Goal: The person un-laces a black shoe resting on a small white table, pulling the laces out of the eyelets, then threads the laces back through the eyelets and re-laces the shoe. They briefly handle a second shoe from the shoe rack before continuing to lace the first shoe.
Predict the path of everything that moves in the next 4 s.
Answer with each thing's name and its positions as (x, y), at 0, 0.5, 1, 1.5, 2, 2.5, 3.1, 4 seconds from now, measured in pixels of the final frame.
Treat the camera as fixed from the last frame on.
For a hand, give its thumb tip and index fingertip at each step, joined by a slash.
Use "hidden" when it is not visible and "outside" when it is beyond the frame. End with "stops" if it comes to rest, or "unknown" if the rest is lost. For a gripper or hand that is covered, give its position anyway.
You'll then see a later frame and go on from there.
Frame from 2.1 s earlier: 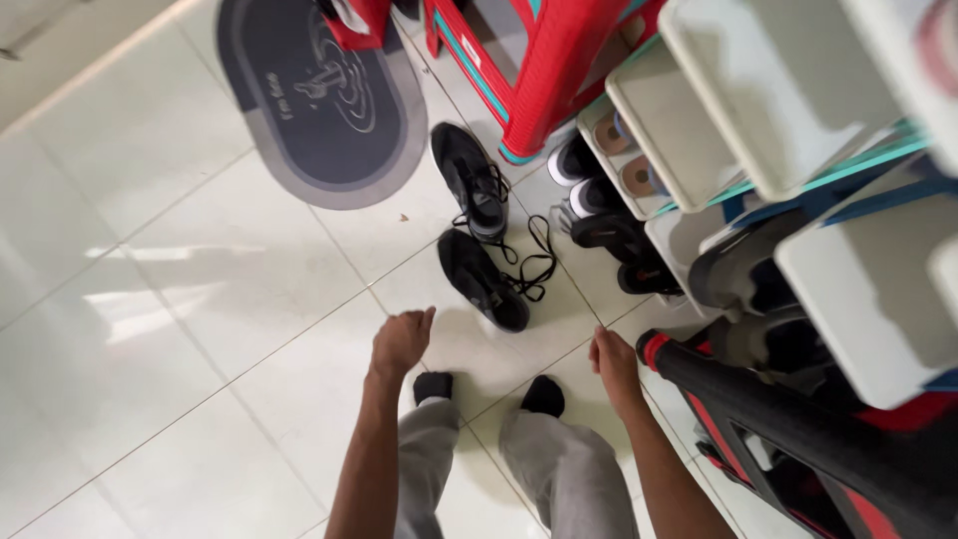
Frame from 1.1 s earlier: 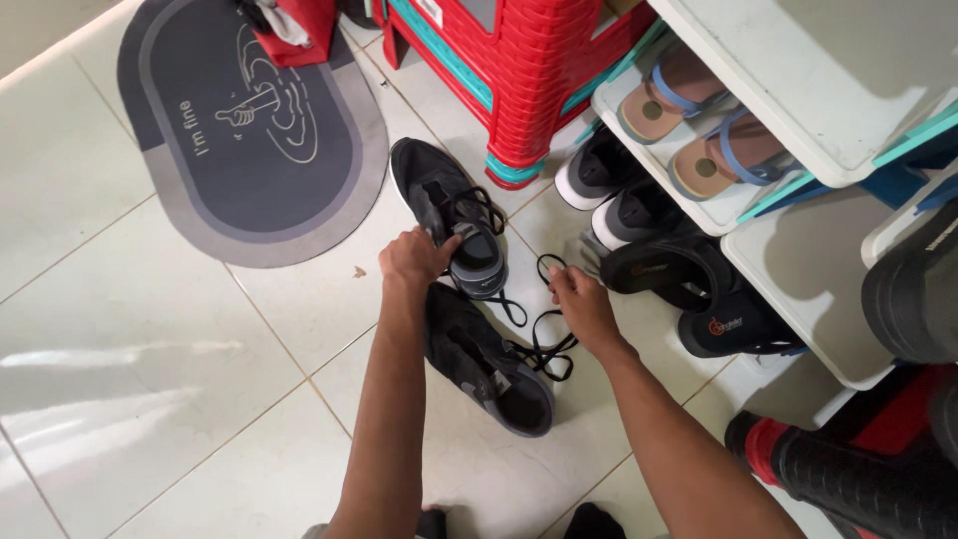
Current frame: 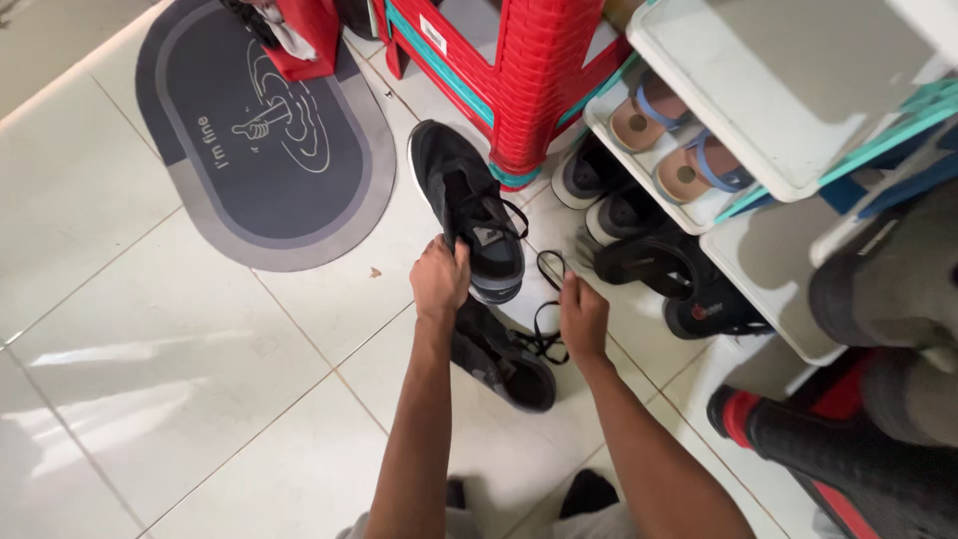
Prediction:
black sneaker: (467, 207) (492, 165) hidden hidden hidden hidden hidden hidden
black shoelace: (503, 219) (595, 172) hidden hidden hidden hidden hidden hidden
left hand: (459, 239)/(450, 251) (472, 255)/(462, 271) unknown
right hand: (569, 274)/(563, 299) (578, 296)/(581, 284) unknown

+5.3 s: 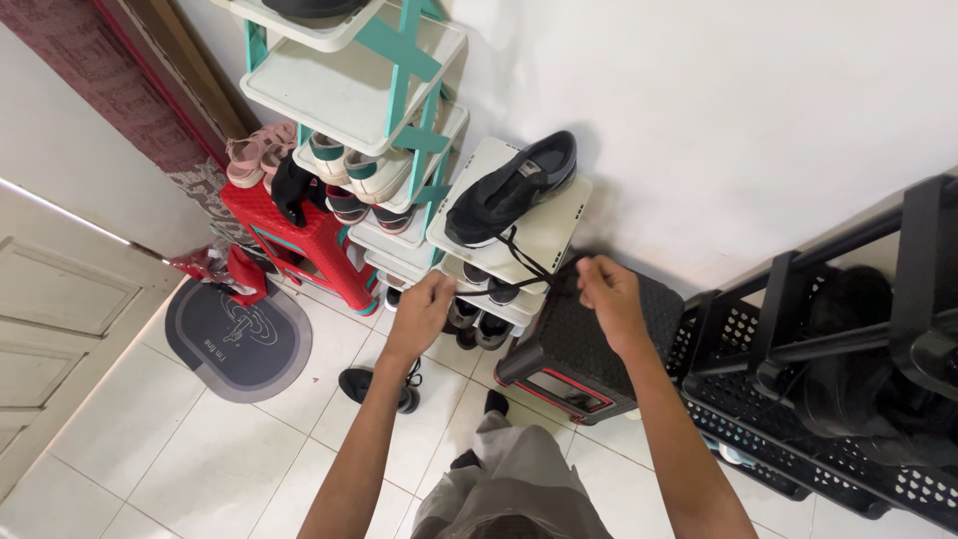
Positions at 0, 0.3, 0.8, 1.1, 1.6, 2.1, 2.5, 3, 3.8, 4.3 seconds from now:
black sneaker: (510, 189) (510, 189) (510, 189) (510, 189) (547, 183) (515, 203) (515, 203) (515, 203) (515, 209) (523, 199)
black shoelace: (519, 274) (533, 253) (533, 234) (544, 220) (595, 211) (592, 190) (526, 243) (511, 248) (538, 223) (536, 219)
left hand: (452, 281)/(448, 292) (465, 264)/(460, 268) (479, 239)/(480, 233) (442, 212)/(436, 210) (534, 191)/(541, 192) (551, 209)/(551, 223) (491, 237)/(489, 239) (471, 238)/(473, 236) (495, 240)/(497, 223) (512, 234)/(507, 219)
right hand: (583, 262)/(581, 284) (588, 231)/(592, 256) (579, 199)/(589, 220) (578, 179)/(586, 196) (593, 148)/(590, 165) (638, 166)/(631, 180) (563, 231)/(569, 221) (525, 245)/(524, 250) (545, 218)/(541, 229) (542, 205)/(538, 211)

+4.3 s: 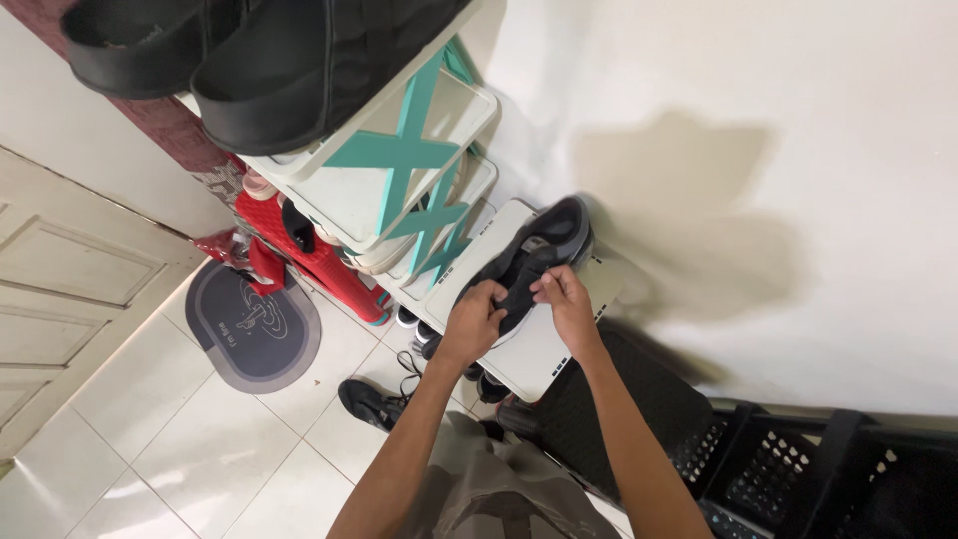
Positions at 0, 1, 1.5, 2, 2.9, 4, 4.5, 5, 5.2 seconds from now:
black sneaker: (527, 265) (511, 256) (495, 262) (491, 263) (486, 262) (496, 261) (505, 255) (507, 268) (508, 268)
black shoelace: (537, 292) (534, 279) (520, 303) (503, 315) (487, 311) (504, 292) (507, 288) (478, 287) (456, 279)
left hand: (504, 315)/(499, 299) (505, 310)/(499, 297) (500, 313)/(500, 299) (489, 308)/(502, 297) (485, 313)/(498, 295) (487, 300)/(497, 292) (489, 309)/(499, 283) (455, 294)/(447, 257) (396, 262)/(397, 251)
right hand: (546, 278)/(541, 282) (532, 276)/(534, 276) (530, 299)/(534, 298) (510, 314)/(515, 309) (492, 307)/(499, 311) (502, 294)/(514, 299) (507, 294)/(519, 300) (517, 297)/(527, 291) (523, 296)/(533, 294)

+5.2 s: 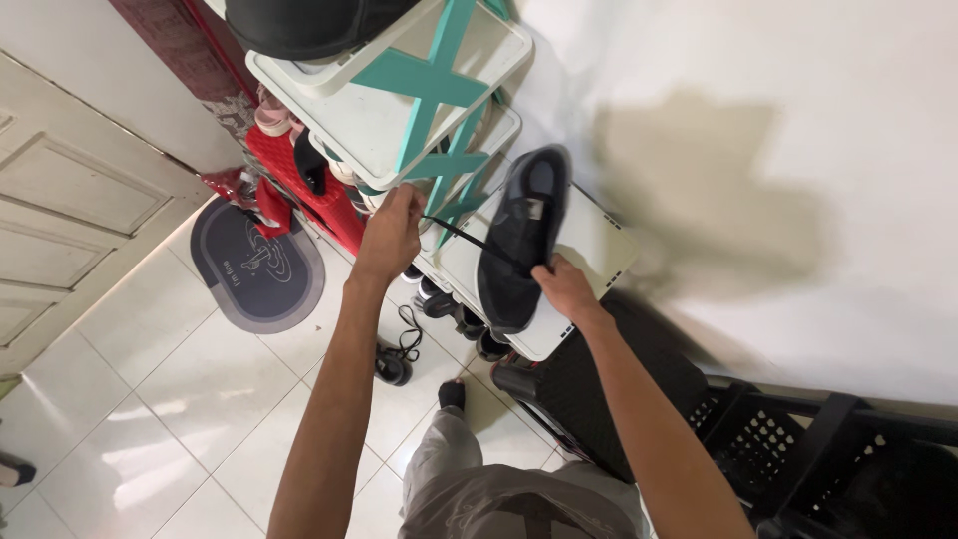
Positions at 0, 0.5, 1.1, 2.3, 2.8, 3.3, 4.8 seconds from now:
black shoelace: (473, 241) (509, 247) (550, 244) (541, 289) (504, 260) (500, 260) (556, 257)
left hand: (415, 216)/(416, 205) (486, 230)/(496, 231) (515, 273)/(502, 271) (512, 262)/(485, 242) (490, 256)/(485, 254) (490, 256)/(483, 257) (490, 266)/(493, 252)
right hand: (537, 269)/(546, 270) (527, 262)/(548, 275) (565, 224)/(549, 244) (529, 234)/(534, 239) (508, 260)/(510, 253) (504, 263)/(506, 260) (507, 257)/(511, 251)

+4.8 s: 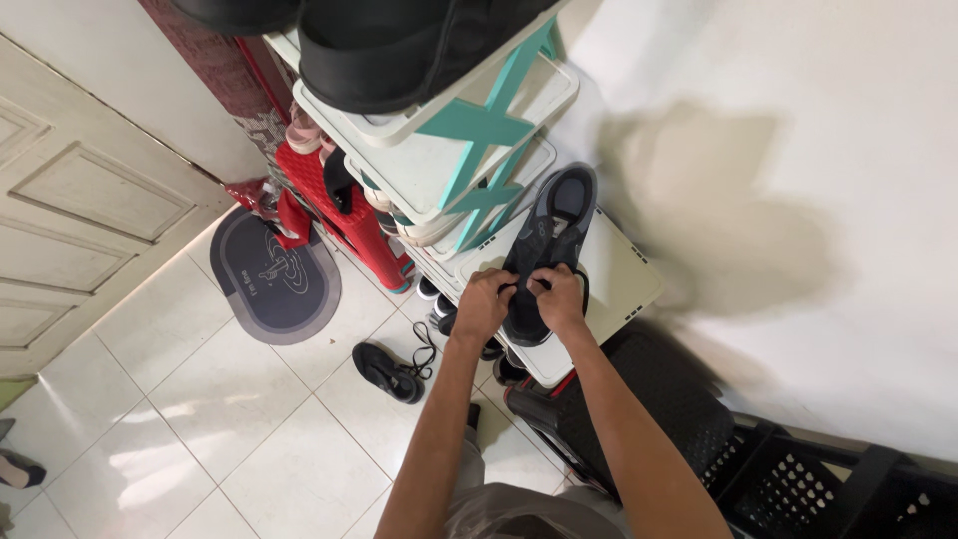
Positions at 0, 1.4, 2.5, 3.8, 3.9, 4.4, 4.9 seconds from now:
black shoelace: (578, 284) (414, 284) (452, 298) (463, 285) (467, 283) (483, 318) (494, 368)
left hand: (513, 292)/(517, 278) (322, 274)/(314, 283) (404, 312)/(406, 292) (422, 283)/(413, 287) (423, 291)/(418, 296) (456, 346)/(457, 356) (496, 449)/(503, 458)
right hand: (528, 282)/(532, 276) (513, 295)/(520, 265) (527, 294)/(522, 267) (526, 297)/(527, 269) (565, 283)/(565, 273) (569, 355)/(577, 355) (615, 467)/(592, 468)

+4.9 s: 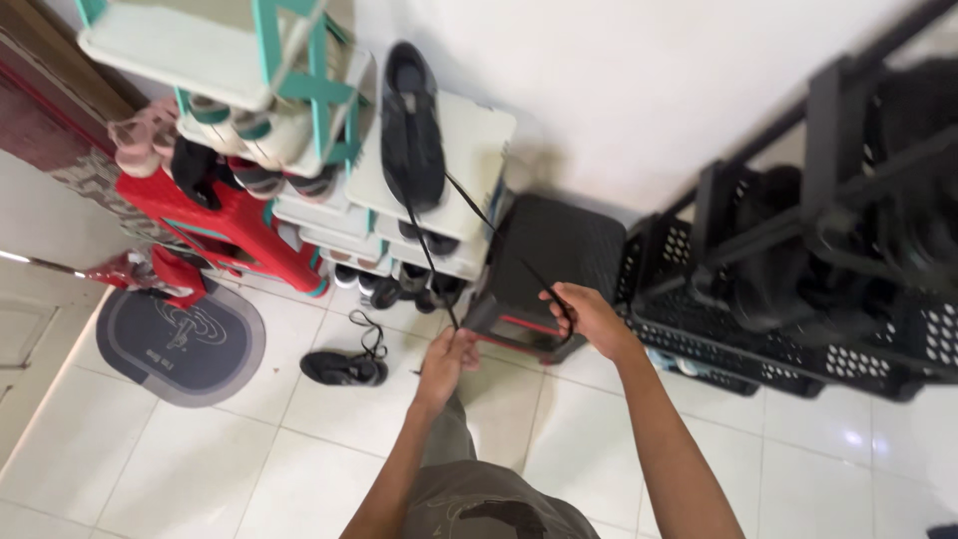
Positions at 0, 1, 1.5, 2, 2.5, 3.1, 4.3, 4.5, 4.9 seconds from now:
black sneaker: (412, 129) (412, 129) (412, 129) (412, 129) (433, 131) (431, 140) (442, 134) stops
black shoelace: (428, 262) (431, 309) (462, 234) (475, 239) (470, 223) (470, 215) (507, 142) (510, 147) (500, 161)
left hand: (464, 331)/(475, 338) (480, 407)/(468, 383) (407, 331)/(399, 319) (398, 232)/(388, 213) (445, 203)/(416, 154) (446, 205)/(419, 153) (496, 118)/(494, 98) (489, 132)/(487, 113) (438, 181)/(426, 179)
right hand: (560, 285)/(545, 299) (552, 388)/(538, 394) (537, 315)/(539, 318) (506, 206)/(511, 209) (459, 179)/(469, 179) (462, 185)/(472, 187) (509, 112)/(501, 95) (510, 106)/(503, 101) (505, 119)/(504, 111)

